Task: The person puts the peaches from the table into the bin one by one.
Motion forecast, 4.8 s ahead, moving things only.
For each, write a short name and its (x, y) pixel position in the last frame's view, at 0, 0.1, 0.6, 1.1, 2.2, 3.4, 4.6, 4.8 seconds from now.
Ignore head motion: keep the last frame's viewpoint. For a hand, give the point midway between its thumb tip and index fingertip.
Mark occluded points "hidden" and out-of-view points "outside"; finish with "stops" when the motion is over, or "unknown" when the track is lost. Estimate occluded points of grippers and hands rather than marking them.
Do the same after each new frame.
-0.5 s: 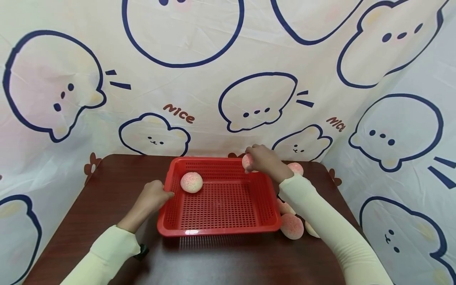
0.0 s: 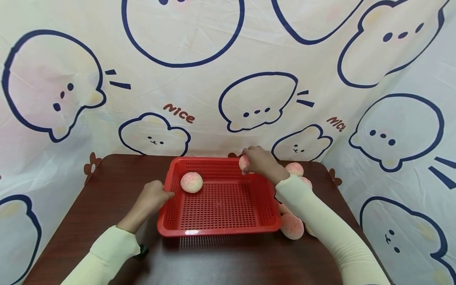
pink and cream peach: (247, 164) (247, 164) (243, 165) (239, 166) (228, 172) (215, 178) (211, 183) (211, 183)
right hand: (237, 165) (237, 166) (234, 166) (230, 166) (218, 171) (206, 178) (201, 184) (201, 184)

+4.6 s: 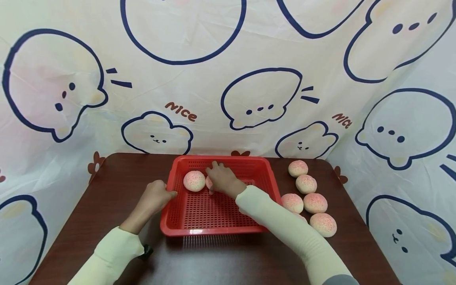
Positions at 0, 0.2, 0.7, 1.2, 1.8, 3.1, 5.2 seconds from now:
right hand: (204, 183) (204, 183) (204, 182) (205, 180) (209, 171) (236, 162) (279, 186)

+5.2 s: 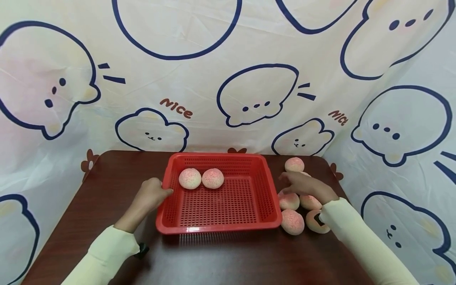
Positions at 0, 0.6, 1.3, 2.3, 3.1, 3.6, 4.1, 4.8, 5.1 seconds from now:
pink and cream peach: (289, 201) (289, 201) (288, 200) (286, 196) (284, 182) (282, 174) (280, 171) (273, 160) (266, 160)
right hand: (275, 183) (275, 198) (274, 201) (273, 197) (270, 184) (270, 174) (269, 172) (261, 160) (256, 157)

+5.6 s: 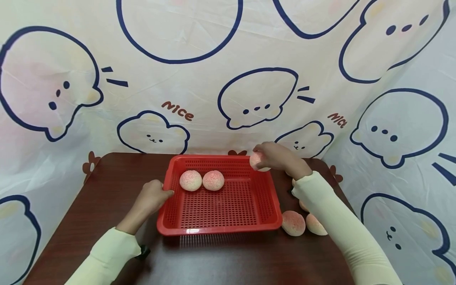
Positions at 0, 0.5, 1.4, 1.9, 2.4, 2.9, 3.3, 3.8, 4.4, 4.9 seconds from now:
pink and cream peach: (260, 162) (254, 162) (244, 167) (238, 170) (236, 173) (235, 177) (235, 178) (234, 180) stops
right hand: (250, 159) (244, 161) (232, 166) (226, 169) (224, 173) (223, 177) (223, 179) (222, 182) stops

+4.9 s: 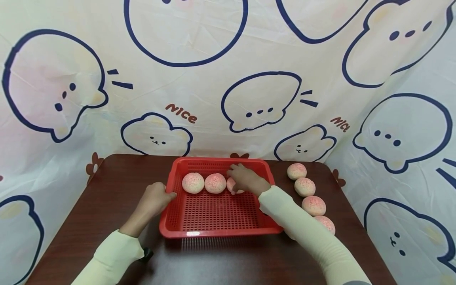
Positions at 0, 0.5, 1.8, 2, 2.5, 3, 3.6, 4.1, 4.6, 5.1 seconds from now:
pink and cream peach: (290, 235) (290, 235) (290, 235) (290, 235) (290, 235) (290, 235) (294, 227) (293, 227) (291, 221) (293, 205)
right hand: (224, 184) (224, 185) (258, 175) (262, 179) (271, 193) (279, 206) (282, 225) (283, 226) (284, 222) (285, 205)

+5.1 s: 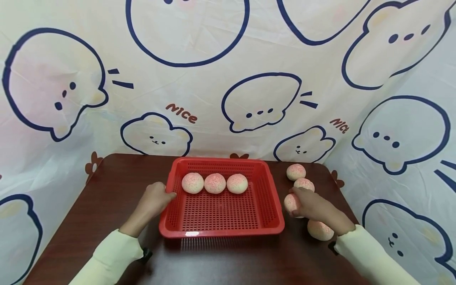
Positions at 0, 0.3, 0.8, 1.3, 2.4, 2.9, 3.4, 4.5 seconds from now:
pink and cream peach: (294, 205) (292, 197) (287, 188) (280, 181) (254, 179) (247, 180) (242, 181) (223, 179)
right hand: (285, 205) (282, 195) (278, 184) (268, 182) (244, 179) (236, 179) (231, 180) (213, 179)

